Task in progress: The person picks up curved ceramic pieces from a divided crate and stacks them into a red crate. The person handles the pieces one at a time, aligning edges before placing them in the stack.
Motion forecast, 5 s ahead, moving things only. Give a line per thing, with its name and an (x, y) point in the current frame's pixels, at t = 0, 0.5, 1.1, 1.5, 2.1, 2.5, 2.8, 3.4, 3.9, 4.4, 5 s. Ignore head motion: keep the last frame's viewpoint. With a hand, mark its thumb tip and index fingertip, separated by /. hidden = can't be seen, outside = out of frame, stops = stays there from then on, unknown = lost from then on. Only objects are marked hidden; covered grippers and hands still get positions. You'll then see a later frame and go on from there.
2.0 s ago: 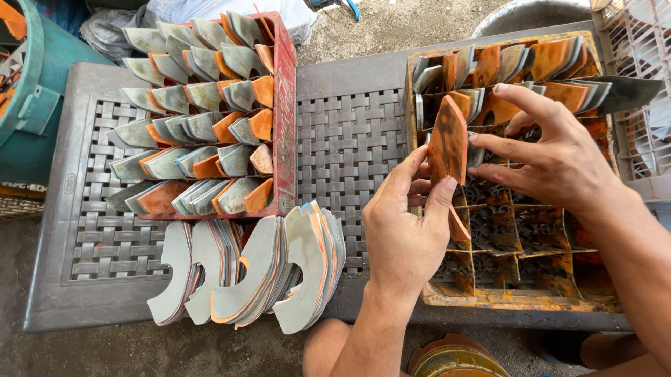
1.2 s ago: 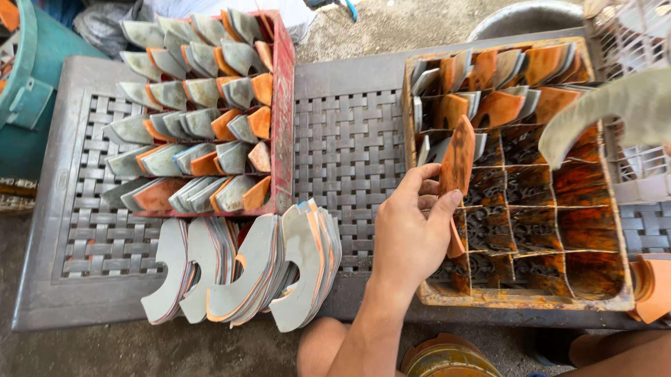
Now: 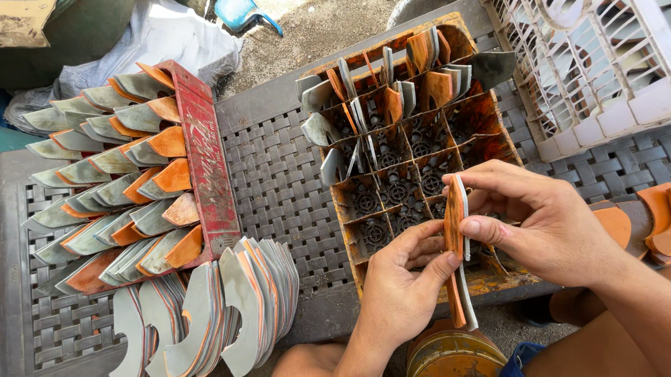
orange curved piece: (453, 246) (457, 257) (483, 256) (466, 243) (470, 233) (470, 231) (469, 234) (474, 237) (520, 264) (520, 253) (483, 248)
pale grey curved piece: (464, 246) (463, 257) (490, 256) (470, 243) (475, 233) (474, 231) (473, 234) (478, 237) (531, 263) (547, 241) hidden
left hand: (460, 255)/(450, 222) (459, 255)/(454, 229) (484, 269)/(501, 253) (473, 253)/(481, 237) (476, 255)/(485, 251) (482, 268)/(486, 250) (483, 270)/(486, 251) (488, 274)/(485, 246) (520, 306)/(527, 279) (513, 291)/(509, 282) (457, 276)/(492, 282)
right hand: (470, 225)/(452, 179) (459, 265)/(444, 169) (490, 258)/(479, 182) (465, 214)/(446, 163) (467, 231)/(447, 157) (461, 224)/(441, 182) (463, 229)/(442, 181) (470, 207)/(447, 181) (558, 124)/(531, 203) (600, 109)/(523, 180) (533, 142)/(497, 192)

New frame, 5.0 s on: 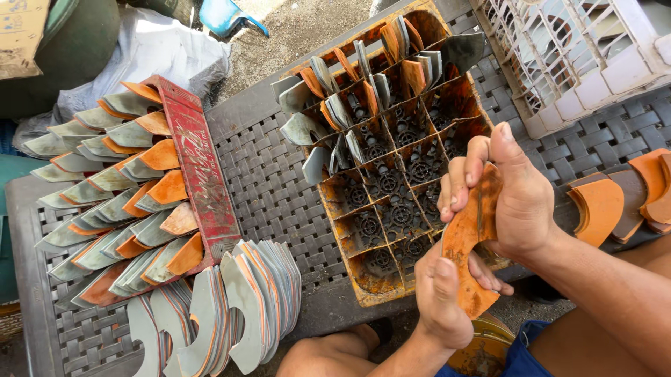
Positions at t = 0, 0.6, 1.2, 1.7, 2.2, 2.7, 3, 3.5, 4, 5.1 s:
orange curved piece: (467, 236) (474, 242) (415, 145) (381, 164) (427, 184) (486, 211) (471, 208) (464, 220) (451, 234) (462, 216)
pale grey curved piece: hidden hidden (426, 146) (390, 160) (436, 160) (498, 160) (485, 185) (467, 220) (455, 233) (467, 216)
grey curved piece with dark stain: hidden hidden (350, 155) (361, 159) (413, 90) (420, 212) (457, 217) (452, 221) (447, 234) (453, 216)
left hand: (440, 265)/(479, 268) (451, 258)/(481, 274) (470, 264)/(451, 255) (430, 260)/(414, 259) (412, 256)/(398, 249) (423, 244)/(411, 206) (462, 236)/(451, 211) (461, 236)/(457, 216) (448, 240)/(454, 222) (451, 243)/(455, 224)
right hand: (510, 125)/(478, 178) (541, 107)/(490, 189) (398, 170)/(404, 141) (368, 179)/(360, 139) (429, 123)/(421, 102) (515, 145)/(454, 143) (492, 173)/(458, 167) (469, 189)/(437, 169) (441, 233)/(424, 147) (450, 188)/(434, 149)

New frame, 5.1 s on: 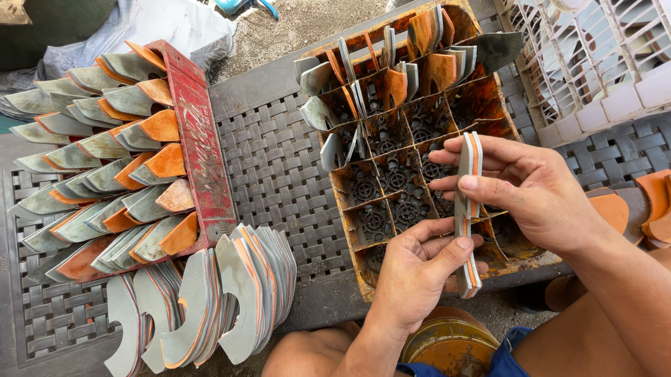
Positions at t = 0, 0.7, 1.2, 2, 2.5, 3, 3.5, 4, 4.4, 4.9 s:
orange curved piece: (474, 213) (462, 224) (461, 223) (463, 220) (513, 237) hidden hidden hidden hidden (512, 261)
pale grey curved piece: (479, 213) (467, 224) (465, 223) (467, 220) (519, 235) hidden hidden hidden hidden (517, 261)
grey curved piece with dark stain: (464, 213) (458, 224) (457, 223) (458, 220) (499, 238) (509, 262) (484, 231) (481, 238) (483, 239) (502, 264)
left hand: (462, 240)/(463, 222) (466, 248)/(464, 228) (465, 249)/(467, 229) (467, 250)/(464, 229) (493, 273)/(499, 270) (489, 271)/(508, 283) (483, 265)/(490, 265) (430, 257)/(478, 290) (437, 241)/(479, 263) (468, 245)/(495, 295)
right hand: (467, 182)/(450, 142) (460, 227)/(442, 152) (457, 228)/(437, 155) (468, 171)/(442, 163) (537, 106)/(511, 182) (563, 127)/(518, 204) (547, 123)/(485, 197) (541, 132)/(485, 206) (555, 124)/(493, 201) (548, 142)/(517, 228)

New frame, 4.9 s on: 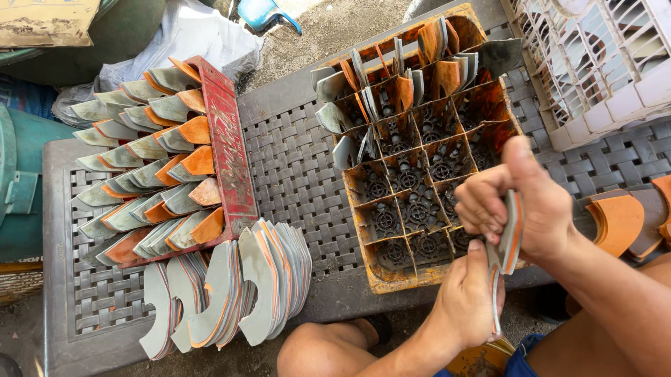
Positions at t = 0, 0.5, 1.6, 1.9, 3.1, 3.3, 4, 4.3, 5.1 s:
orange curved piece: (510, 251) (455, 247) hidden hidden hidden hidden hidden hidden hidden
pale grey curved piece: (515, 251) (461, 248) hidden hidden hidden hidden hidden hidden hidden
grey curved piece with dark stain: (500, 254) (447, 247) hidden hidden hidden hidden hidden hidden hidden
mottled light grey curved piece: hidden hidden hidden (356, 152) (311, 173) (311, 217) (395, 250) (417, 260) (456, 261)
dark grey curved piece: hidden hidden hidden hidden (360, 167) (361, 182) (408, 241) (425, 256) (463, 262)
left hand: (471, 239)/(498, 288) (412, 220)/(475, 263) (440, 253)/(441, 260) (340, 206)/(342, 226) (305, 190)/(301, 188) (276, 208)/(276, 204) (391, 300)/(393, 240) (433, 301)/(412, 230) (459, 275)/(450, 225)
right hand: (537, 137)/(512, 219) (471, 253)/(454, 225) (623, 115)/(635, 101) (535, 209)/(523, 188) (366, 185)/(357, 153) (376, 194)/(356, 176) (414, 271)/(401, 217) (430, 260)/(415, 217) (463, 280)/(450, 168)

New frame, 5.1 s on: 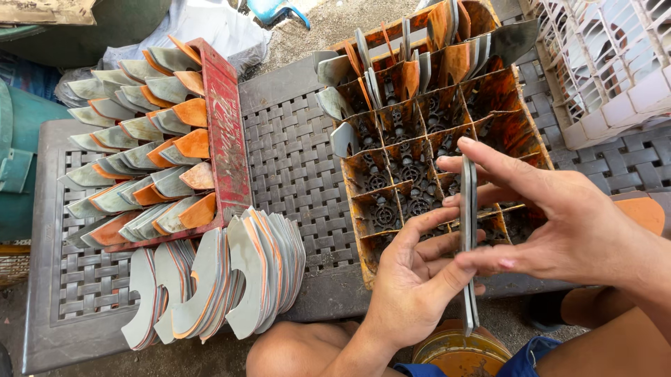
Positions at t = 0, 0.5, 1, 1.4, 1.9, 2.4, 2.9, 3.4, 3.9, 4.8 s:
mottled light grey curved piece: (465, 243) (462, 235) (475, 232) (470, 238) (472, 233) (473, 233) (484, 237) (523, 250) (521, 259) (491, 254)
dark grey curved piece: (473, 243) (468, 235) (483, 230) (477, 238) (480, 233) (481, 233) (493, 237) (544, 246) (531, 259) hidden
left hand: (468, 258)/(459, 208) (466, 253)/(456, 204) (479, 264)/(496, 252) (476, 261)/(491, 250) (478, 258)/(487, 251) (478, 259)/(486, 251) (490, 265)/(497, 258) (517, 295)/(515, 282) (523, 293)/(531, 272) (510, 292)/(508, 311)
right hand: (473, 263)/(463, 139) (472, 257)/(458, 141) (482, 244)/(476, 146) (484, 248)/(469, 143) (483, 195)/(458, 179) (479, 195)/(454, 171) (533, 142)/(473, 161) (563, 98)/(542, 178) (558, 129)/(530, 206) (543, 139)/(515, 211)

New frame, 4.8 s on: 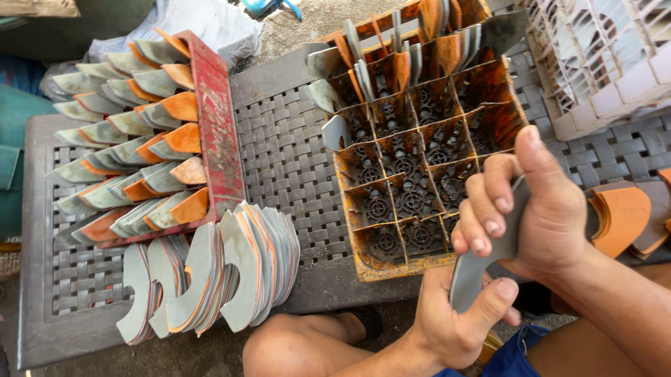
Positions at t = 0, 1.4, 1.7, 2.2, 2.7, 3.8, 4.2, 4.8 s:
mottled light grey curved piece: (488, 246) (299, 182) (283, 190) (434, 222) (464, 235) (464, 248) (469, 254) (472, 254)
dark grey curved piece: hidden (310, 180) (287, 189) (445, 221) (469, 235) (468, 248) (474, 254) (476, 254)
greenish grey curved piece: (335, 133) (353, 138) (348, 118) (490, 216) (478, 241) (472, 248) (478, 254) (480, 254)
left hand: (506, 283)/(504, 302) (294, 204)/(306, 176) (285, 208)/(293, 174) (427, 246)/(422, 220) (467, 249)/(464, 223) (466, 253)/(466, 234) (474, 262)/(475, 235) (481, 278)/(485, 245)
right hand: (542, 130)/(513, 203) (354, 156)/(349, 118) (360, 133)/(359, 93) (502, 189)/(482, 160) (483, 224)/(471, 193) (474, 265)/(459, 156) (481, 260)/(467, 160) (483, 264)/(468, 157)

